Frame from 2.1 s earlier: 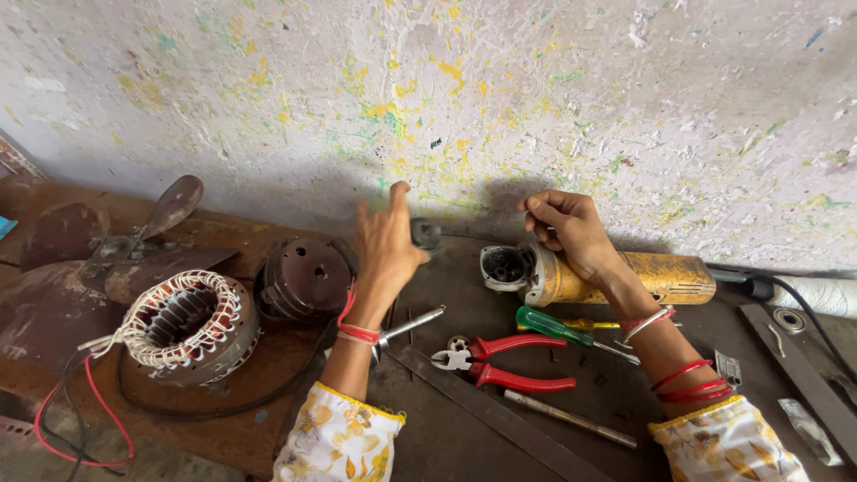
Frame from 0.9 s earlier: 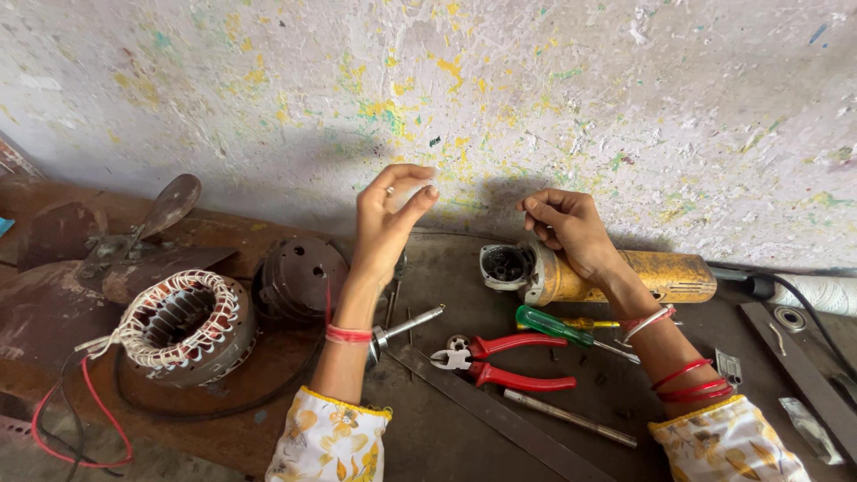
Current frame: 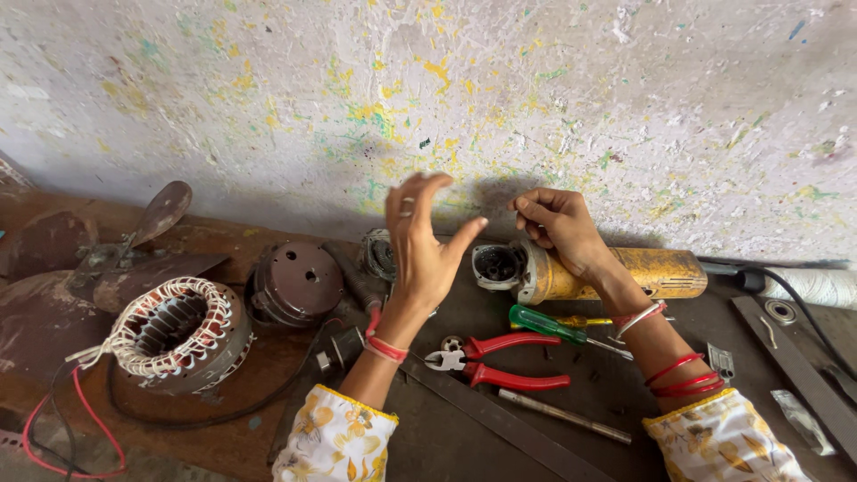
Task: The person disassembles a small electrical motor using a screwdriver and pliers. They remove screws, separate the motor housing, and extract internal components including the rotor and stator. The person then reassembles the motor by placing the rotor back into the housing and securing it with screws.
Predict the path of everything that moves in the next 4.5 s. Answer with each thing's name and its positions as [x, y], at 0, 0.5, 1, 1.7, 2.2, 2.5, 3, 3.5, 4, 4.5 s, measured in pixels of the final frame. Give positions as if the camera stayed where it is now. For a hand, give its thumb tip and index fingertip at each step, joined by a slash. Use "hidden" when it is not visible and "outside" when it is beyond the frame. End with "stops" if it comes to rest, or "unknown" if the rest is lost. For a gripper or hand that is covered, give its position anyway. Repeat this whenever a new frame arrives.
left hand: [477, 221]/[447, 182] [460, 265]/[448, 220] [453, 248]/[423, 221] [438, 238]/[433, 225] [425, 241]/[416, 225] [423, 232]/[419, 224] [443, 174]/[477, 203] [472, 231]/[465, 205] [494, 296]/[494, 256] [493, 307]/[502, 258]
right hand: [521, 203]/[512, 210] [522, 202]/[514, 209] [521, 202]/[512, 208] [523, 201]/[514, 207] [523, 200]/[515, 207] [522, 200]/[513, 206] [522, 201]/[514, 208] [514, 215]/[517, 206] [548, 301]/[522, 255] [567, 322]/[521, 267]

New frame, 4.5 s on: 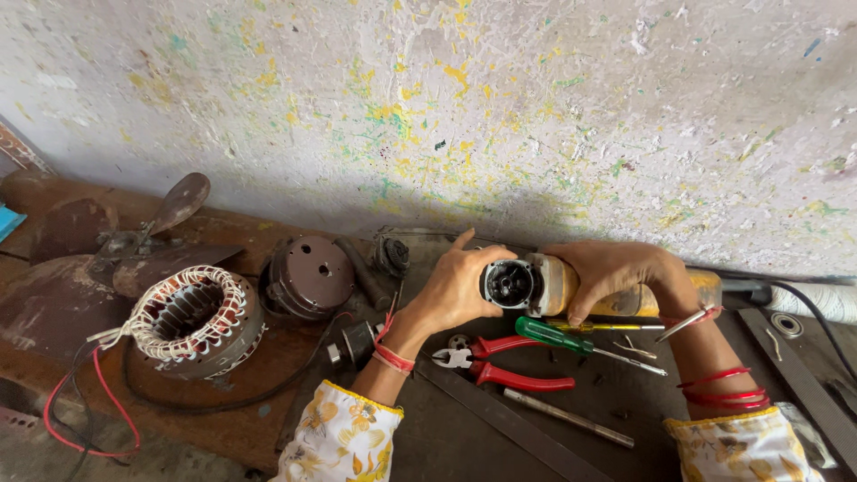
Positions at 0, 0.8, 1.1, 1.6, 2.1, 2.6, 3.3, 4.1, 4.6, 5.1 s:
yellow angle grinder: [603, 288] [601, 283] [601, 283] [601, 282] [600, 282] [601, 280] [601, 277] [600, 263] [603, 265] [599, 274]
left hand: [502, 309]/[512, 261] [500, 292]/[509, 245] [500, 293]/[509, 244] [498, 297]/[505, 235] [496, 294]/[498, 240] [503, 293]/[496, 240] [508, 292]/[496, 237] [487, 282]/[483, 220] [508, 283]/[477, 223] [511, 284]/[490, 230]
right hand: [576, 326]/[531, 271] [568, 310]/[533, 253] [569, 310]/[532, 259] [567, 310]/[530, 255] [569, 309]/[531, 253] [568, 299]/[542, 250] [565, 302]/[549, 249] [565, 293]/[565, 231] [573, 287]/[571, 250] [573, 300]/[559, 263]

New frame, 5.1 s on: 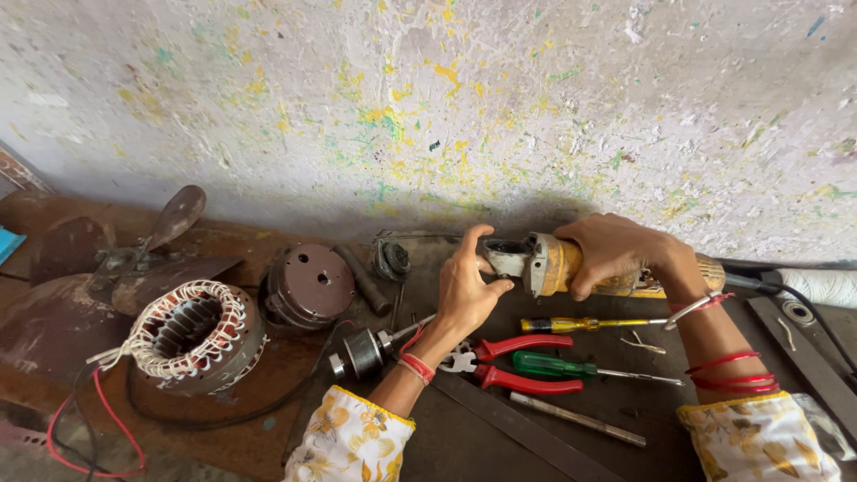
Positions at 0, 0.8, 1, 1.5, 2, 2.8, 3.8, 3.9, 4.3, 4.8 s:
yellow angle grinder: [603, 269] [604, 260] [604, 259] [602, 259] [595, 251] [529, 245] [521, 251] [518, 251] [549, 247] [582, 265]
left hand: [512, 282]/[489, 227] [512, 287]/[478, 221] [516, 290]/[474, 218] [485, 285]/[467, 221] [473, 270]/[451, 206] [568, 292]/[542, 225] [535, 274]/[525, 243] [533, 274]/[520, 238] [525, 303]/[516, 270] [447, 253]/[450, 238]
right hand: [576, 297]/[561, 259] [573, 289]/[560, 253] [575, 291]/[564, 251] [560, 293]/[549, 223] [559, 281]/[540, 206] [475, 263]/[518, 172] [476, 270]/[518, 197] [471, 269]/[508, 196] [493, 263]/[502, 181] [552, 291]/[516, 220]

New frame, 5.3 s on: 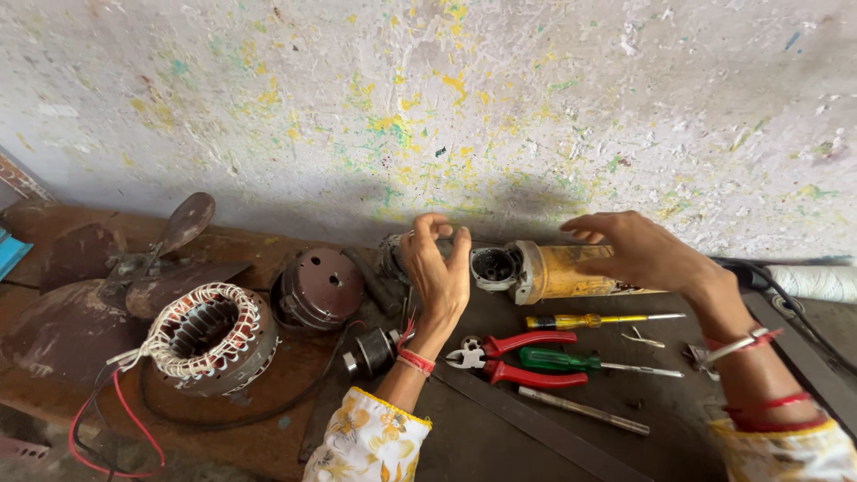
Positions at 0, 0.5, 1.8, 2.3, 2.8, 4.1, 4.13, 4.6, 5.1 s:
yellow angle grinder: [587, 270] [575, 268] [599, 207] [529, 236] [525, 251] [503, 248] stops
yellow tester screwdriver: [601, 320] [601, 320] [601, 320] [601, 320] [601, 320] [601, 320] [601, 320] [611, 297] [606, 299]
left hand: [464, 232]/[444, 221] [578, 260]/[560, 246] [604, 248]/[571, 191] [541, 199]/[523, 189] [518, 207]/[506, 229] [566, 238]/[530, 204] [562, 243]/[531, 206] [542, 256]/[546, 230] [534, 280]/[540, 230]
right hand: [577, 268]/[562, 224] [661, 304]/[661, 295] [640, 200]/[618, 192] [524, 165]/[521, 162] [579, 268]/[563, 240] [631, 256]/[626, 277] [626, 264]/[623, 279] [566, 333]/[527, 308] [546, 353]/[556, 331]

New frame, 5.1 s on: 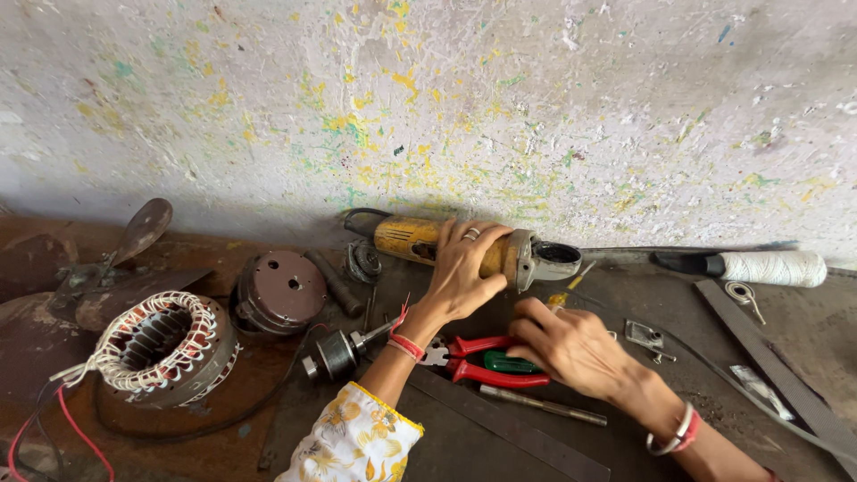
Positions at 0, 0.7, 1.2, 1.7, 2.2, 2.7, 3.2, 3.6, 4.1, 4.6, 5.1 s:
green-handled screwdriver: [522, 363] [522, 363] [522, 363] [522, 363] [522, 363] [520, 361] [613, 299] [640, 308] [643, 295] [624, 288] [613, 292]
yellow tester screwdriver: [557, 300] [614, 289] [638, 301] [573, 311] [571, 342] stops
left hand: [501, 282]/[506, 231] [501, 285]/[511, 222] [500, 288]/[508, 227] [481, 257]/[487, 265] [502, 276]/[496, 278] [462, 260]/[469, 232] [531, 302]/[523, 225] [526, 317]/[523, 235] [522, 321]/[526, 239] [524, 313]/[526, 241] [524, 313]/[524, 241]
right hand: [513, 354]/[523, 332] [621, 308]/[627, 289] [692, 315]/[671, 301] [602, 321]/[599, 302] [533, 374]/[517, 349] [525, 373]/[508, 337] [653, 273]/[667, 229] [672, 266]/[676, 235] [707, 264]/[703, 263] [699, 285]/[691, 276] [691, 290]/[671, 289]

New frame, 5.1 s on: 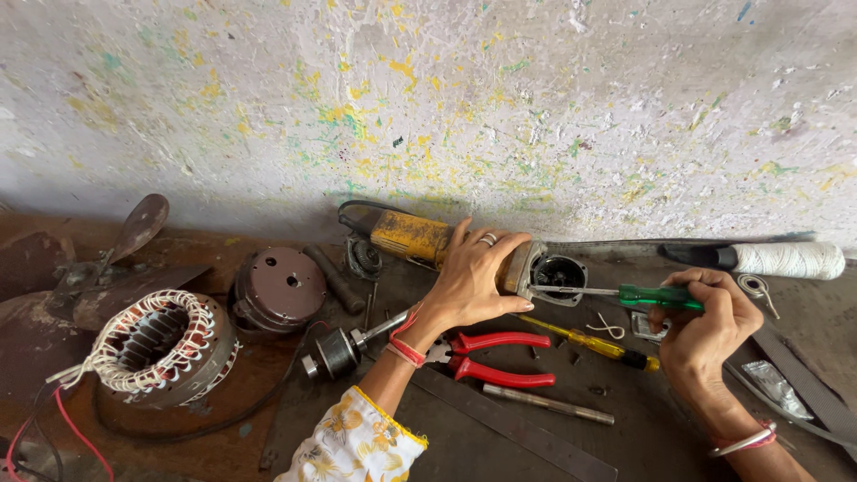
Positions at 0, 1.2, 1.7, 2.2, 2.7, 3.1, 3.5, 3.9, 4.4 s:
yellow angle grinder: [477, 254] [475, 256] [475, 256] [463, 256] [439, 243] stops
green-handled screwdriver: [621, 292] [621, 292] [623, 319] [589, 326] [552, 309] [559, 325] [560, 313] [547, 325] [558, 325]
left hand: [528, 311]/[528, 236] [527, 314]/[527, 234] [512, 310]/[525, 232] [486, 299]/[511, 237] [463, 286]/[480, 224] [471, 296]/[489, 224] [479, 297]/[490, 223] stops
right hand: [701, 287]/[680, 286] [666, 290]/[654, 288] [633, 317]/[646, 345] [613, 311]/[638, 345] [579, 293]/[583, 315] [577, 306]/[562, 327] [571, 308]/[576, 304] [559, 319]/[576, 314] [592, 299]/[568, 319]

